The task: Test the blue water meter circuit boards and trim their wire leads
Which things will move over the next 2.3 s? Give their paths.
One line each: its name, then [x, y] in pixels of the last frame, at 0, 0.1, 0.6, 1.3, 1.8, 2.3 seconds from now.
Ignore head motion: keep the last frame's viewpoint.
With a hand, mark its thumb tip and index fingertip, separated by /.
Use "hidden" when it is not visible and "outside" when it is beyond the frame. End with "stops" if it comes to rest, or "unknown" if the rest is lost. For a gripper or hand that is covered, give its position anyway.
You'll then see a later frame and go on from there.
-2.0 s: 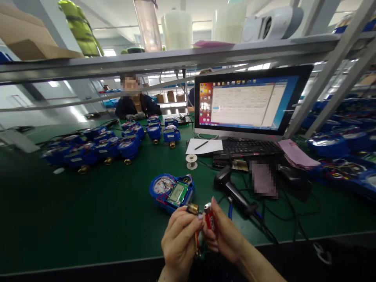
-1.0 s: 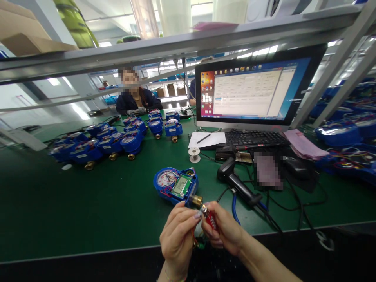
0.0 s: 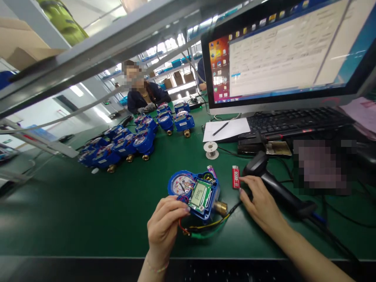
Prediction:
left hand: [181, 213]/[188, 215] [182, 212]/[188, 214] [186, 208]/[192, 210] [189, 208]/[194, 209] [188, 210]/[192, 211] [186, 213]/[187, 214]

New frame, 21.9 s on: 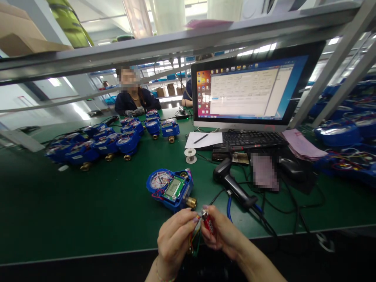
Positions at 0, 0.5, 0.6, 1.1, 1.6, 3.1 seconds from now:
red lighter: [208, 222] [207, 222] [207, 222] [209, 185] [207, 180] [207, 180]
multicolored test cable with connector: [192, 247] [189, 247] [188, 247] [172, 234] [158, 218] [161, 215]
left hand: [192, 228]/[197, 224] [188, 228]/[194, 225] [188, 229]/[193, 224] [169, 220]/[173, 216] [152, 203]/[160, 201] [165, 195]/[166, 196]
right hand: [204, 204]/[209, 236] [204, 204]/[208, 235] [203, 203]/[207, 235] [211, 187]/[209, 179] [209, 189]/[209, 183] [209, 190]/[208, 185]

